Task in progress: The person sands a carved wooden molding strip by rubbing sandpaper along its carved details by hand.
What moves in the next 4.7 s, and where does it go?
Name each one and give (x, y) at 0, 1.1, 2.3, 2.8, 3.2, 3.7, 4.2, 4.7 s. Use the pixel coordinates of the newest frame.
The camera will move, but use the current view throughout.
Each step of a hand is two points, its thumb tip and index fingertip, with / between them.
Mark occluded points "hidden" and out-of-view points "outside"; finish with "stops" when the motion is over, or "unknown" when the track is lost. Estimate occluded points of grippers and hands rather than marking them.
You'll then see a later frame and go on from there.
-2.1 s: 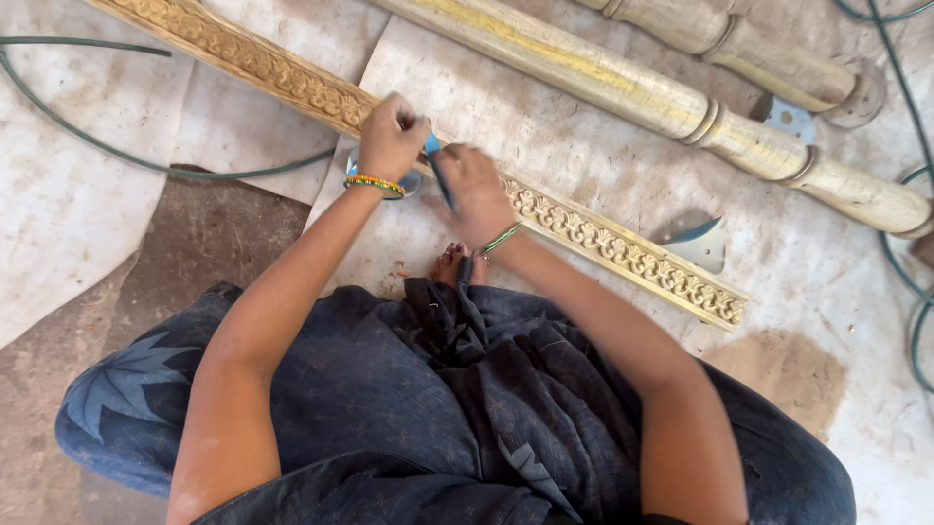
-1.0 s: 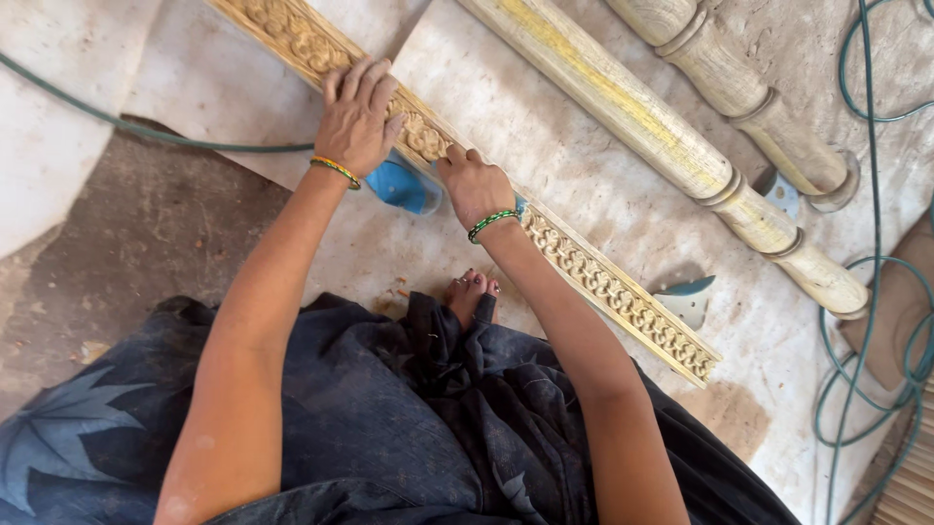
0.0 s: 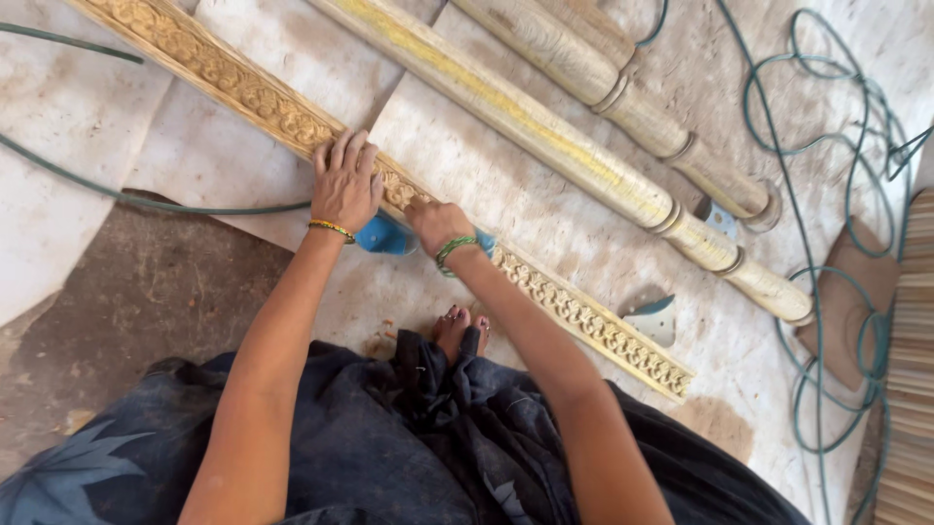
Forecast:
folded blue sandpaper strip: (467, 233) (463, 227) (484, 255) (484, 237) (493, 231) (499, 240) (495, 229) (494, 252)
right hand: (420, 218)/(413, 214) (418, 221)/(415, 217) (450, 224)/(441, 211) (460, 211)/(468, 207) (489, 242)/(472, 209) (485, 255)/(474, 226) (468, 242)/(462, 225) (471, 253)/(458, 224)

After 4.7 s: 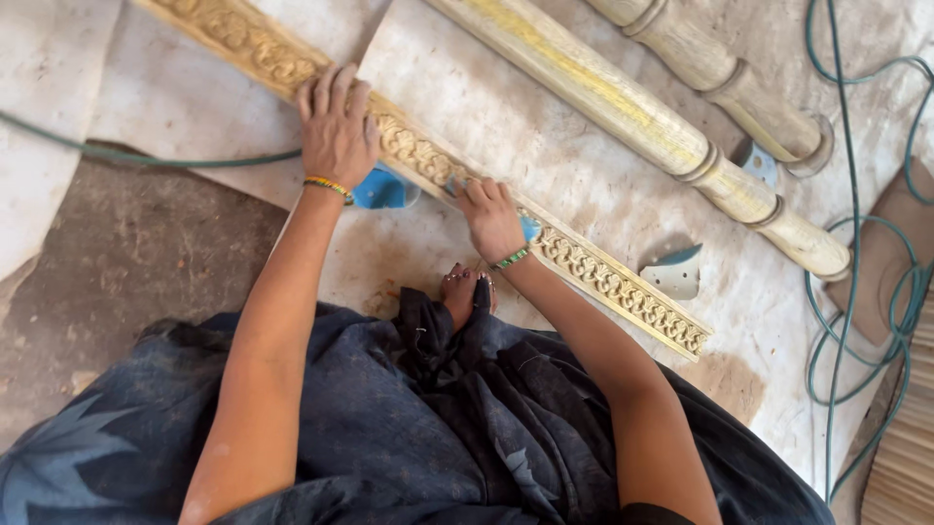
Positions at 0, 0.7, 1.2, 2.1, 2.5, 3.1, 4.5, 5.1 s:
folded blue sandpaper strip: (493, 209) (495, 215) (497, 192) (488, 210) (489, 206) (490, 214) (507, 189) (489, 180)
right hand: (469, 209)/(454, 177) (471, 203)/(450, 183) (458, 185)/(450, 170) (469, 203)/(453, 184) (472, 203)/(456, 183) (467, 205)/(456, 194) (461, 191)/(443, 171) (445, 190)/(425, 171)

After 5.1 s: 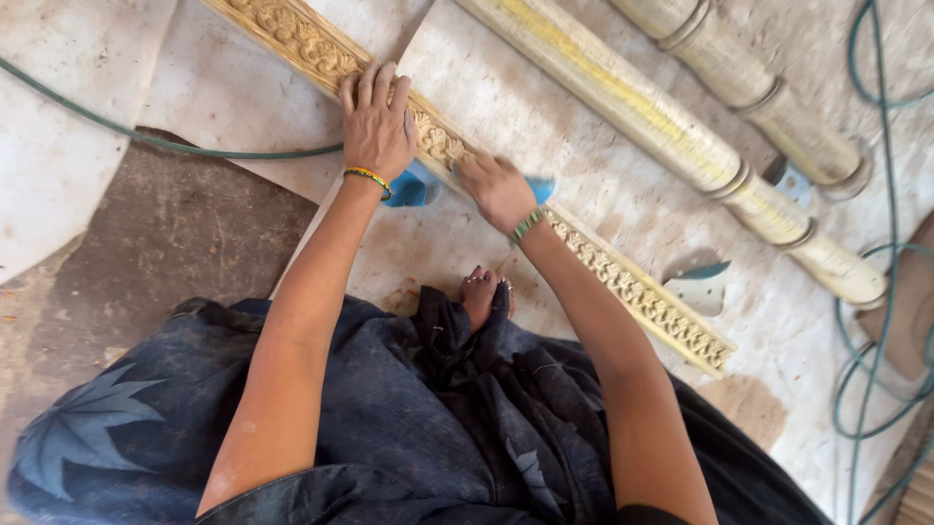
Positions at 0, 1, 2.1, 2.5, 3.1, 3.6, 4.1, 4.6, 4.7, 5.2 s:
folded blue sandpaper strip: (522, 185) (514, 193) (510, 181) (512, 186) (493, 197) (499, 186) (490, 199) (494, 183) (494, 192) (504, 205)
left hand: (409, 113)/(405, 79) (406, 108)/(401, 75) (405, 106)/(401, 73) (402, 115)/(398, 81) (405, 114)/(401, 83) (401, 119)/(397, 82) (401, 118)/(397, 83) (406, 132)/(401, 98) (397, 117)/(394, 84) (410, 157)/(404, 119)
right hand: (478, 193)/(459, 173) (458, 181)/(457, 164) (483, 170)/(483, 165) (464, 168)/(459, 158) (450, 172)/(447, 164) (452, 165)/(445, 149) (455, 187)/(443, 166) (449, 161)/(447, 155) (441, 165)/(439, 154) (453, 179)/(449, 171)

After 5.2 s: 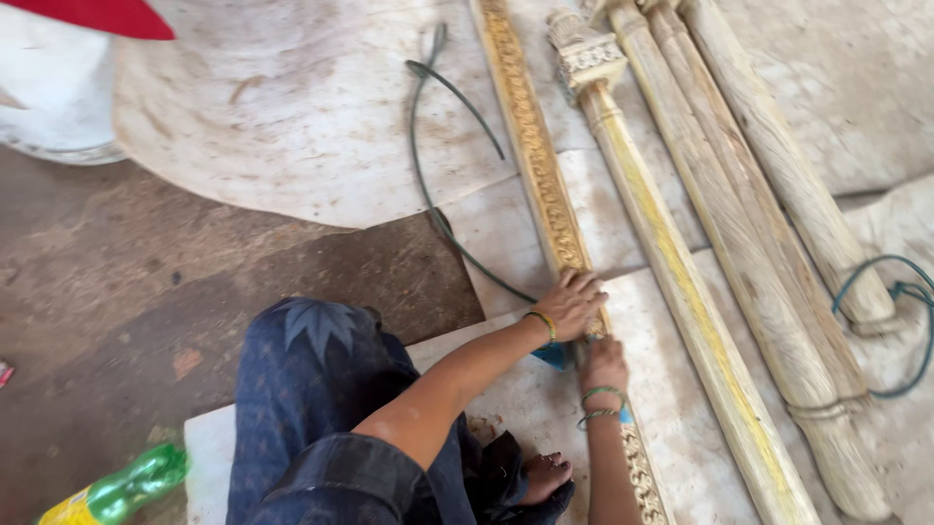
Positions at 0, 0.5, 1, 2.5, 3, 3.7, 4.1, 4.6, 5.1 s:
folded blue sandpaper strip: (617, 401) (624, 382) (608, 397) (625, 450) (626, 411) (627, 352) (609, 325) (646, 506) (632, 465)
left hand: (588, 317)/(602, 294) (585, 312)/(598, 301) (585, 309)/(599, 294) (594, 293)/(606, 283) (594, 291)/(609, 281) (588, 291)/(607, 280) (576, 284)/(597, 275) stops
right hand: (594, 354)/(595, 347) (594, 343)/(600, 340) (586, 348)/(589, 336) (620, 482)/(628, 451) (561, 330)/(607, 300) (618, 402)/(648, 387) (604, 363)/(616, 327) outside/(658, 505) (633, 494)/(635, 466)

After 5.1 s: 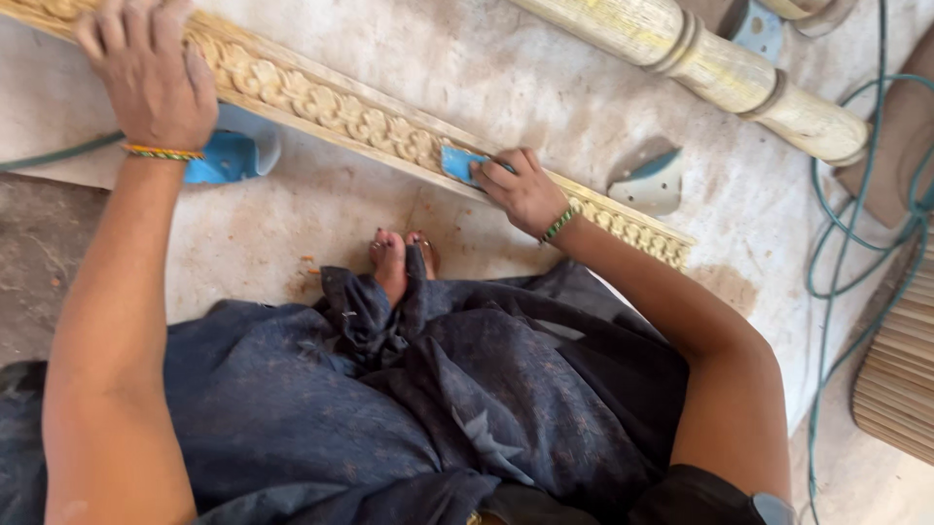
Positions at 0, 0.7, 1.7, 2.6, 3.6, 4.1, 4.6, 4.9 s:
folded blue sandpaper strip: (470, 166) (426, 145) (438, 142) (473, 151) (304, 82) (408, 132) (493, 180) (358, 116)
left hand: (185, 62)/(182, 19) (193, 70)/(186, 30) (193, 71)/(190, 32) (198, 73)/(192, 32) (205, 78)/(190, 26) (197, 69)/(184, 22) stops
right hand: (494, 187)/(471, 166) (446, 173)/(437, 147) (465, 170)/(449, 140) (489, 164)/(490, 157) (338, 99)/(327, 86) (438, 154)/(424, 129) (512, 195)/(509, 188) (391, 141)/(382, 127)

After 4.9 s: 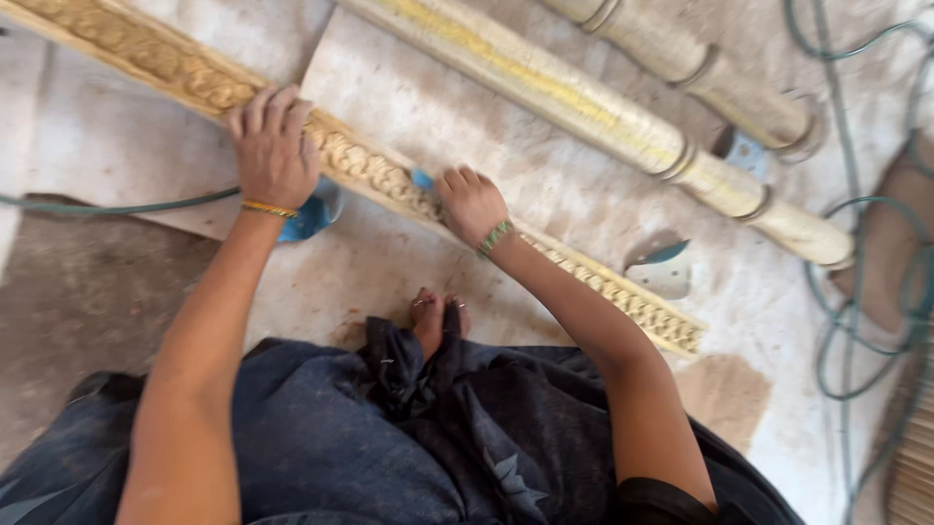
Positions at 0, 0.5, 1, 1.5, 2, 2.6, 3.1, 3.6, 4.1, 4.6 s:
folded blue sandpaper strip: (426, 181) (515, 231) (410, 193) (463, 206) (622, 288) (492, 259) (443, 233) (516, 268) (316, 311) (363, 192)
left hand: (316, 136)/(311, 106) (305, 141)/(300, 111) (309, 149)/(309, 113) (307, 151)/(306, 116) (308, 152)/(306, 123) (309, 154)/(309, 117) (307, 160)/(305, 122) (314, 157)/(309, 121) stops
right hand: (450, 203)/(445, 191) (544, 251)/(527, 233) (434, 214)/(429, 200) (487, 222)/(477, 207) (639, 294)/(636, 290) (515, 264)/(510, 256) (471, 243)/(460, 229) (534, 274)/(537, 274) (346, 295)/(345, 285) (385, 206)/(382, 197)

